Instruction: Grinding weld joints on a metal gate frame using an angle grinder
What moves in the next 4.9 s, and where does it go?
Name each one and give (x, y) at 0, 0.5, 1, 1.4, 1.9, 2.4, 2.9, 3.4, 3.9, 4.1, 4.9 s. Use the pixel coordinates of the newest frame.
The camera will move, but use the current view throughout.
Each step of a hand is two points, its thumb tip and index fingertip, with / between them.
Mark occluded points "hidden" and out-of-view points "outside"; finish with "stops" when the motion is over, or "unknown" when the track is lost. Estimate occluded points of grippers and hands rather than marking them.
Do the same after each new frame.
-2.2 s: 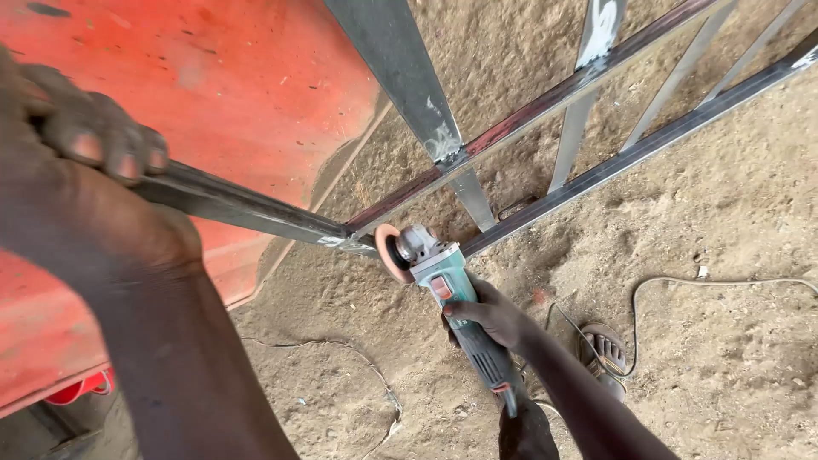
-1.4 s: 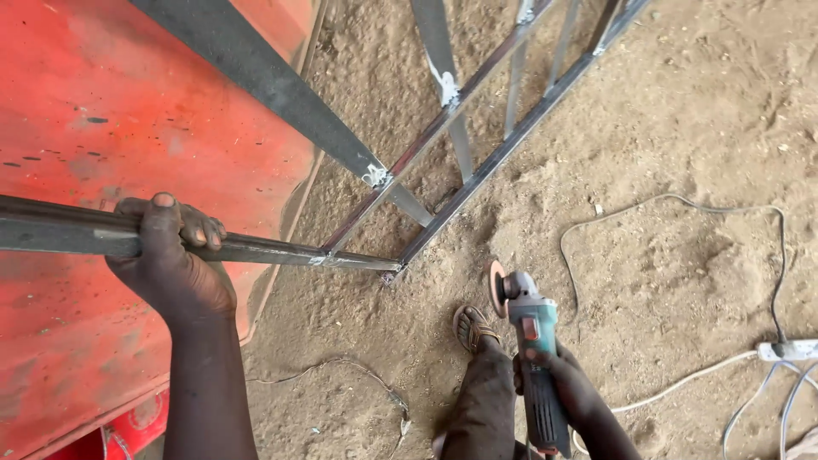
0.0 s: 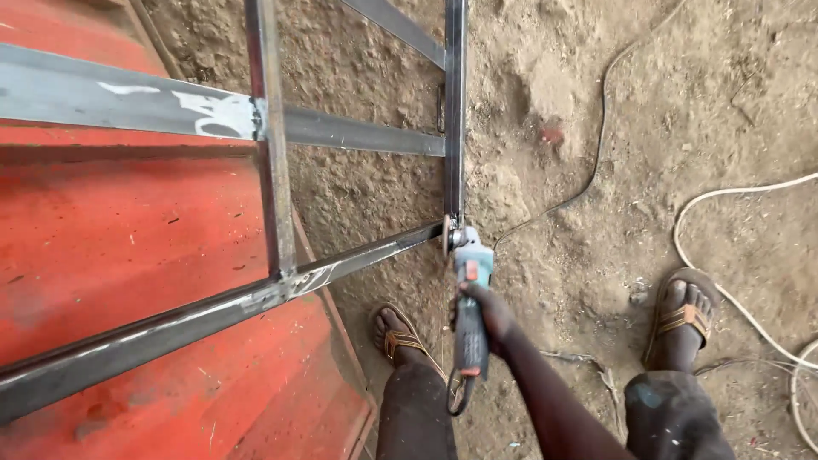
teal angle grinder: (470, 284) (450, 306) (367, 349) (443, 338) (473, 355) (539, 430) outside hidden outside outside hidden
welded steel gate frame: hidden hidden (289, 123) (304, 129) (325, 110) hidden hidden hidden hidden hidden hidden
right hand: (458, 289)/(456, 298) (436, 332)/(441, 312) (352, 399)/(393, 334) (417, 363)/(429, 360) (450, 391)/(463, 384) outside/(515, 444) unknown

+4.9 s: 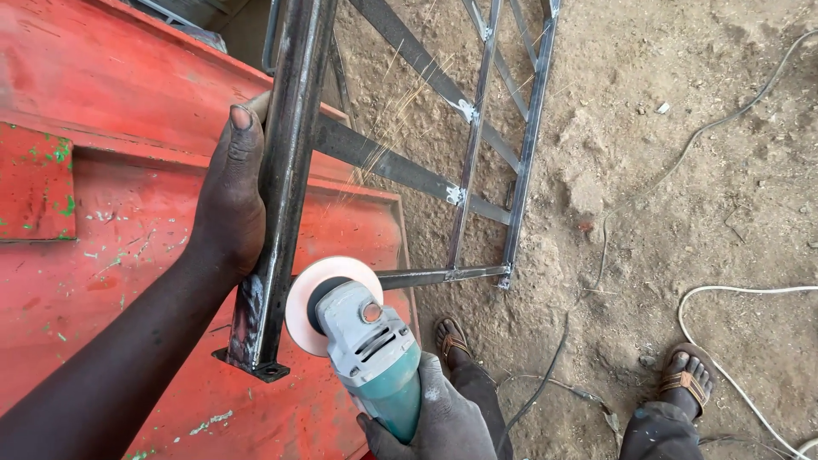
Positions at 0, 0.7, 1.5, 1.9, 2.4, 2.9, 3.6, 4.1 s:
teal angle grinder: (374, 360) (378, 355) (396, 354) (390, 366) (385, 369) (382, 364) (454, 334) (467, 327)
left hand: (238, 112)/(312, 101) (232, 115)/(307, 94) (246, 114)/(316, 102) (228, 111)/(305, 101) (225, 112)/(303, 101) (226, 109)/(299, 100) (273, 131)/(271, 154) (255, 133)/(258, 142)
right hand: (366, 423)/(400, 356) (363, 414)/(400, 349) (380, 412)/(424, 338) (381, 420)/(420, 347) (379, 424)/(413, 349) (386, 426)/(410, 367) (433, 358)/(447, 351) (453, 337)/(458, 335)

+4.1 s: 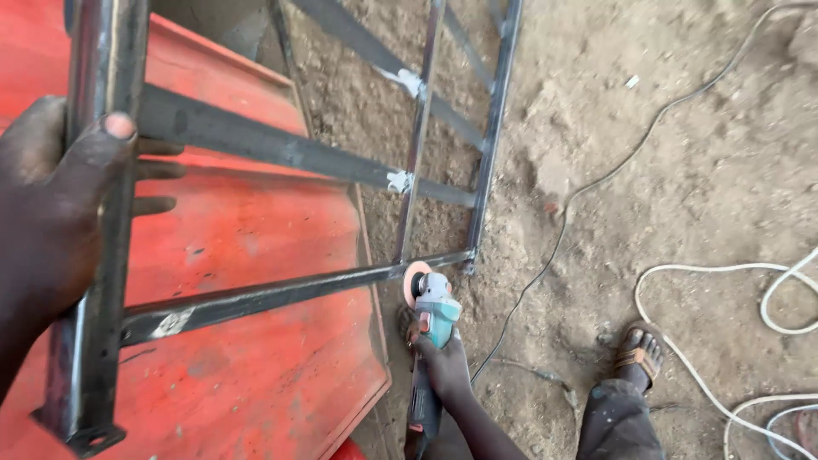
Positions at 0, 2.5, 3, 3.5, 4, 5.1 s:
teal angle grinder: (433, 326) (472, 102) outside outside outside outside
welded steel gate frame: (358, 170) outside outside outside outside outside
left hand: (121, 119)/(137, 129) outside (337, 67)/(337, 54) outside outside outside
right hand: (418, 338)/(423, 335) (470, 92)/(475, 120) outside outside outside outside

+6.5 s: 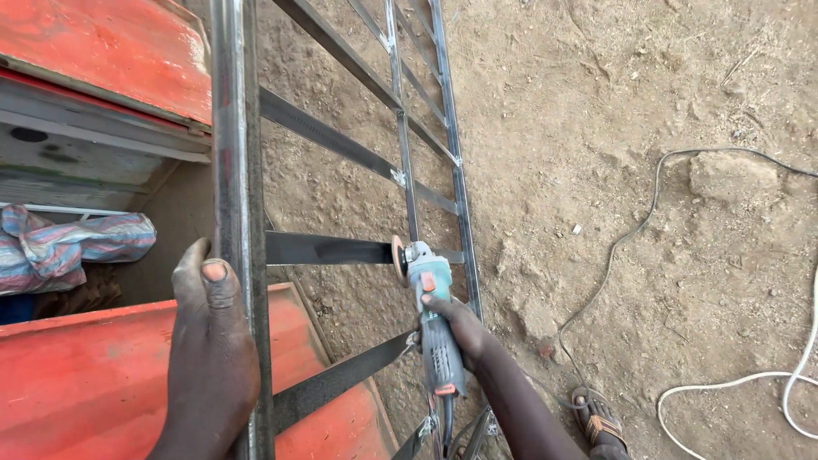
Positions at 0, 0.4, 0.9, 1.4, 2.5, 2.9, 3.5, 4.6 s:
teal angle grinder: (432, 300) (430, 305) (427, 309) (400, 366) (378, 439) (411, 451) (402, 435) outside
welded steel gate frame: (371, 161) (365, 166) (362, 168) (341, 178) (356, 271) (376, 276) (378, 287) (367, 434)
left hand: (209, 263)/(208, 242) (200, 264)/(192, 246) (171, 266)/(178, 250) (144, 279)/(157, 263) (154, 276)/(169, 252) (193, 277)/(210, 247) (178, 293)/(210, 252) outside/(190, 445)
right hand: (423, 302)/(420, 311) (420, 314)/(417, 318) (404, 328)/(414, 318) (386, 401)/(395, 382) outside outside outside/(398, 444) outside

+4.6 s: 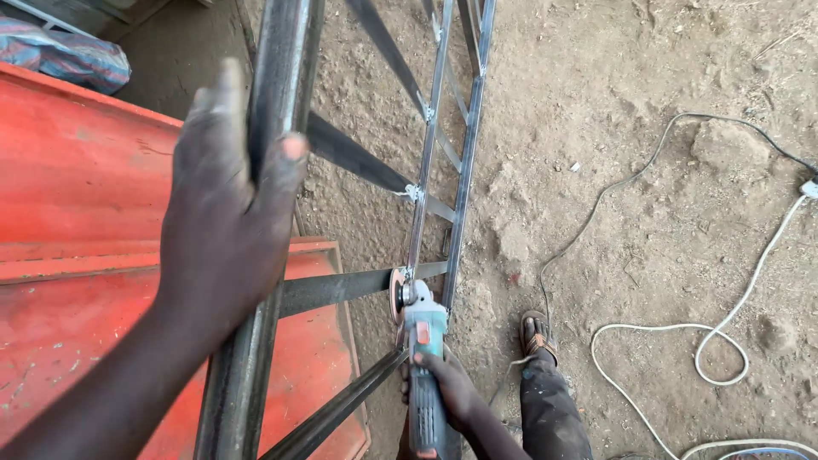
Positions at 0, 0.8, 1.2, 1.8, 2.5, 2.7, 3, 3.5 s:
teal angle grinder: (424, 342) (408, 339) (349, 374) (386, 360) (306, 350) (336, 337) (426, 339) (497, 343)
left hand: (292, 139)/(221, 65) (186, 243)/(203, 198) (148, 244)/(172, 202) (156, 241)/(187, 203) (95, 238)/(143, 192) (103, 234)/(143, 193) (140, 221)/(154, 215) (367, 345)/(309, 300)
right hand: (415, 357)/(415, 356) (388, 375)/(399, 356) (334, 424)/(356, 360) (375, 386)/(377, 373) (281, 408)/(321, 345) (313, 387)/(343, 337) (410, 370)/(420, 353) (480, 361)/(491, 355)

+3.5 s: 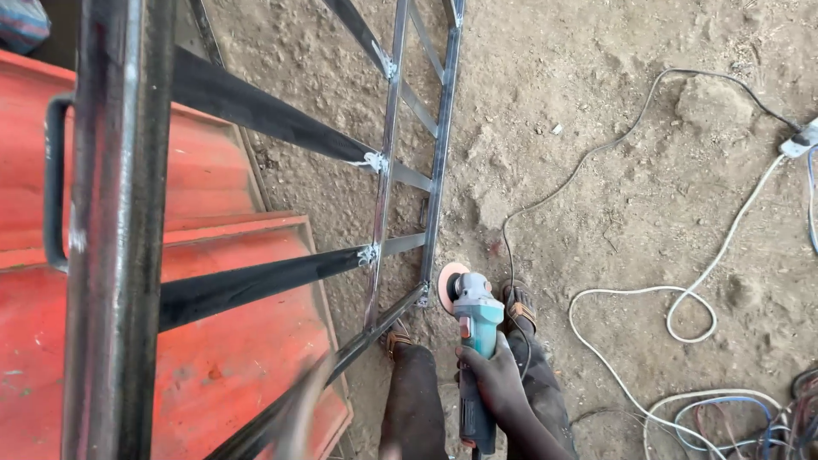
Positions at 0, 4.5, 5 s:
teal angle grinder: (477, 330) (418, 219) (617, 256)
welded steel gate frame: (332, 144) (334, 184) (347, 66)
left hand: (321, 365)/(249, 313) (191, 302)/(184, 315) (209, 265)/(240, 267)
right hand: (459, 349)/(470, 342) (402, 228)/(408, 226) (606, 294)/(606, 275)

